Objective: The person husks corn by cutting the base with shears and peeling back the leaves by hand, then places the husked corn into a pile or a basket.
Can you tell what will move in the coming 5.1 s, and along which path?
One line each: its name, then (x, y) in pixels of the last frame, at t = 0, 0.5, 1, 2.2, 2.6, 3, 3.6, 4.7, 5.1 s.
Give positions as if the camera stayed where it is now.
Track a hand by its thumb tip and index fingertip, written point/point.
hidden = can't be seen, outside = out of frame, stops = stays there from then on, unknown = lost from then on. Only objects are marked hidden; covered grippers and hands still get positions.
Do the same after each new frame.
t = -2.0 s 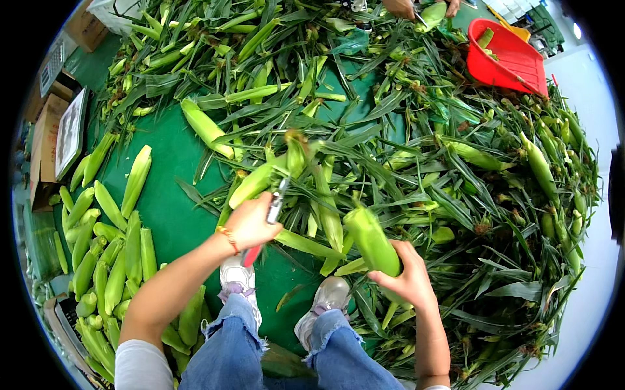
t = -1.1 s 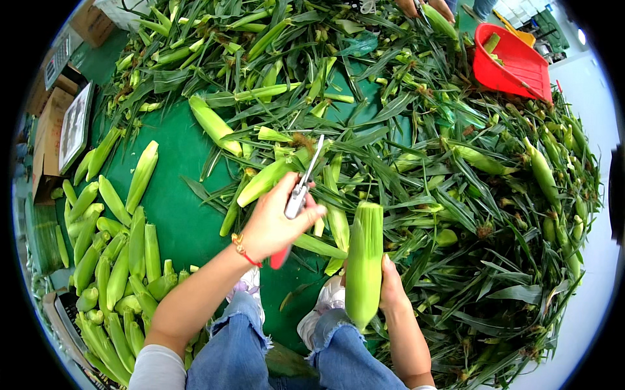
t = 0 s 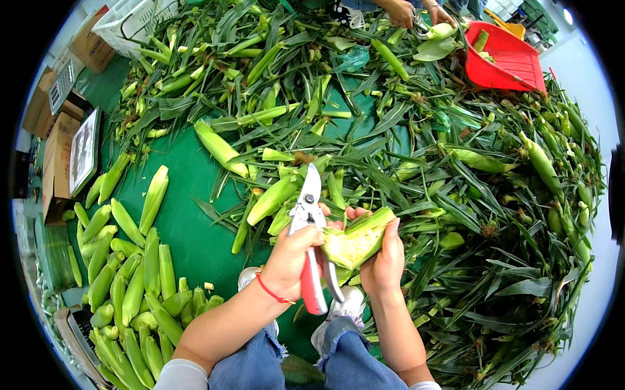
red-handled pruning shears: (310, 229) (298, 247) (235, 252) (150, 168) stops
trimmed green corn ear: (359, 239) (350, 235) (269, 215) (78, 154) (81, 157) (81, 157) (81, 157) (137, 160) (107, 337)
left hand: (318, 237)/(325, 211) (328, 253)/(326, 224) (264, 258)/(261, 224) (142, 180)/(140, 178) (143, 180)/(140, 178) (144, 180)/(140, 178) (144, 180)/(141, 178) (148, 174)/(154, 163) (139, 356)/(106, 334)
right hand: (398, 218)/(361, 209) (323, 254)/(344, 209) (282, 216)/(274, 208) (90, 159)/(87, 140) (81, 147)/(80, 127) (98, 114)/(103, 98) (108, 138)/(110, 126) (163, 203)/(183, 163) (274, 364)/(260, 333)

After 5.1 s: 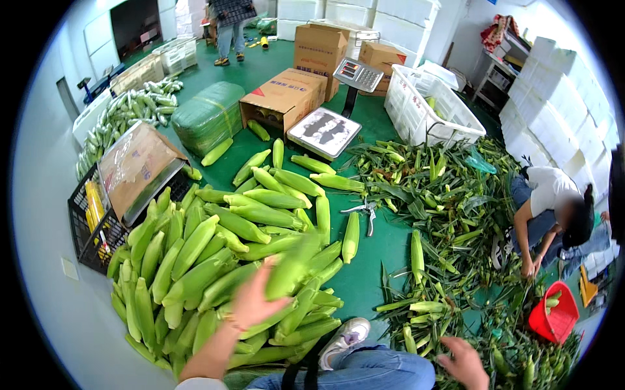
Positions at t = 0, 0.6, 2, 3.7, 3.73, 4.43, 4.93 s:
red-handled pruning shears: (365, 211) (365, 211) (386, 300) (365, 314) (361, 314) (189, 268) (239, 202)
trimmed green corn ear: (291, 268) (337, 254) hidden hidden hidden hidden hidden
long pale green corn ear: (417, 255) (417, 255) (417, 255) (400, 291) (397, 289) (221, 240) hidden
light green corn ear: (350, 237) (350, 237) (350, 237) (374, 297) (371, 294) (202, 249) hidden
left hand: (289, 303)/(272, 258) (345, 270)/(343, 254) (391, 307)/(386, 301) (359, 285)/(382, 279) (352, 283)/(375, 277) (174, 248)/(187, 235) (216, 186)/(231, 190)
right hand: (442, 356)/(445, 342) outside (410, 380)/(405, 384) (410, 300)/(413, 274) (409, 299)/(410, 273) (500, 326)/(491, 325) outside

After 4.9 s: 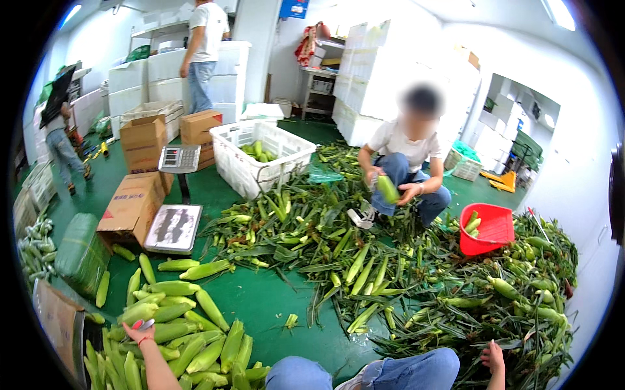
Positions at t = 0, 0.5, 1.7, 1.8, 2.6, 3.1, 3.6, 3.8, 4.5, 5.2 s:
red-handled pruning shears: (145, 326) (170, 354) (238, 388) (239, 389) (241, 389) (245, 367) (271, 295) (272, 294) (233, 249) (229, 243)
heap of loose corn husks and leaves: (317, 234) (317, 234) (317, 234) (317, 234) (317, 234) (317, 234) (317, 234) (317, 234) (317, 234) (290, 207)
left hand: (120, 320)/(133, 318) (160, 341)/(162, 343) (244, 381)/(243, 382) (243, 381)/(243, 384) outside (259, 368)/(252, 364) (279, 291)/(273, 291) (281, 294)/(273, 292) (240, 245)/(236, 249) (235, 243)/(230, 242)
right hand: (491, 340)/(486, 345) (435, 356)/(432, 360) (387, 343)/(389, 340) (387, 344)/(389, 340) (400, 363)/(404, 357) (396, 358)/(402, 349) (359, 285)/(362, 291) (346, 277)/(354, 282) (365, 288)/(361, 290) (360, 286)/(356, 289)

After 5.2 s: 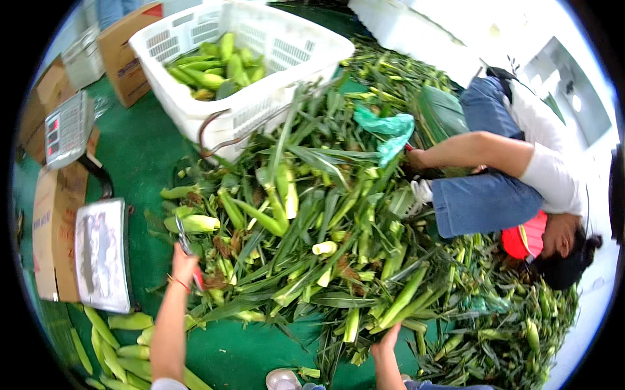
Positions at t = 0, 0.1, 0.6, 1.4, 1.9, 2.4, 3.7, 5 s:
red-handled pruning shears: (187, 252) (235, 258) (236, 284) (205, 320) (275, 278) (321, 235) (219, 229) (253, 368)
heap of loose corn husks and leaves: (308, 234) (321, 238) (321, 246) (308, 237) (335, 227) (343, 179) (421, 192) (421, 192)
left hand: (197, 251)/(189, 247) (234, 258)/(226, 254) (251, 279)/(239, 276) (225, 321)/(201, 324) (297, 282)/(274, 275) (344, 249)/(324, 231) (244, 235)/(228, 237) (272, 354)/(258, 330)
right hand: (397, 320)/(388, 315) (395, 320)/(388, 315) (395, 318)/(390, 313) (399, 318)/(384, 310) (378, 315)/(382, 310) (366, 229)/(378, 223) (331, 371)/(321, 361) (404, 335)/(407, 332)

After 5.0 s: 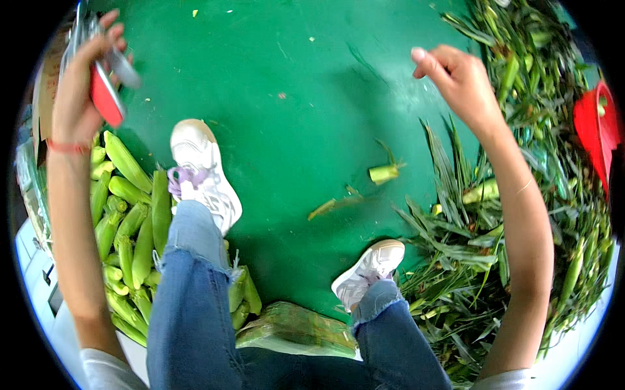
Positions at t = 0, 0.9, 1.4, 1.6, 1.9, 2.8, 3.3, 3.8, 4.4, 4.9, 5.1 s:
red-handled pruning shears: (101, 73) hidden hidden hidden hidden hidden hidden (269, 307) (406, 282) (399, 301) (402, 290)
leafy corn ear with brown silk: hidden hidden hidden hidden hidden hidden hidden (498, 275) (475, 231) (487, 277) (479, 273)
large unhusked corn ear: hidden (572, 283) (572, 283) (572, 283) (572, 283) (544, 205) (545, 198) stops
small unhusked corn ear: hidden hidden hidden hidden hidden (493, 147) (494, 85) stops
left hand: (113, 35)/(123, 16) (298, 323)/(295, 309) (411, 287)/(410, 272) (410, 294)/(409, 278) (408, 302)/(408, 286) (368, 276)/(365, 252) (261, 276)/(253, 255) (292, 318)/(285, 297) (411, 293)/(414, 269) (409, 317)/(415, 279) (415, 300)/(419, 266)
right hand: (418, 56)/(430, 74) (356, 334)/(351, 329) (360, 312)/(356, 309) (406, 337)/(407, 331) (524, 348)/(532, 352) (508, 184)/(510, 182) (445, 292)/(453, 286) (485, 295)/(501, 276) (450, 259)/(450, 235) (488, 281)/(493, 263) (485, 276)/(487, 257)

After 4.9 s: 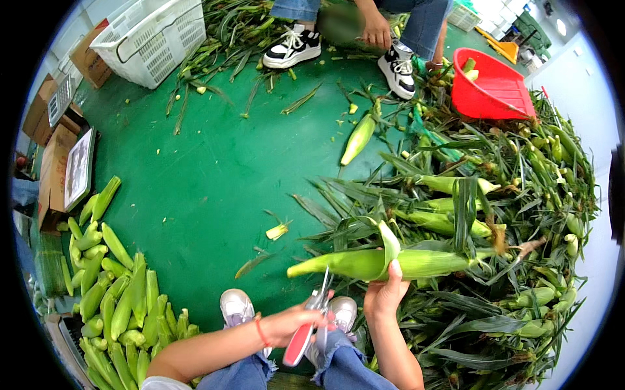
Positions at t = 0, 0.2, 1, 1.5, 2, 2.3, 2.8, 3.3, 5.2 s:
red-handled pruning shears: (314, 314) (319, 308) (296, 280) (290, 291) (299, 286) (280, 278) (285, 241) (284, 254) (211, 263)
leafy corn ear with brown silk: (395, 264) (386, 266) (375, 265) (346, 252) (341, 270) (346, 273) (322, 261) (316, 261) hidden
cut corn stalk end with husk: hidden hidden (330, 264) (245, 240) (245, 240) (245, 240) (245, 240) (245, 240) hidden
left hand: (324, 321)/(328, 297) (331, 310)/(331, 287) (314, 295)/(313, 266) (295, 310)/(296, 272) (303, 300)/(306, 270) (289, 294)/(292, 265) (307, 247)/(300, 225) (296, 255)/(295, 237) (217, 276)/(208, 254)
right hand: (390, 262)/(400, 252) (387, 262)/(391, 252) (393, 256)/(373, 246) (344, 282)/(368, 246) (346, 289)/(354, 259) (345, 276)/(347, 258) (323, 282)/(335, 254) (310, 285)/(325, 258) (359, 251)/(351, 228)

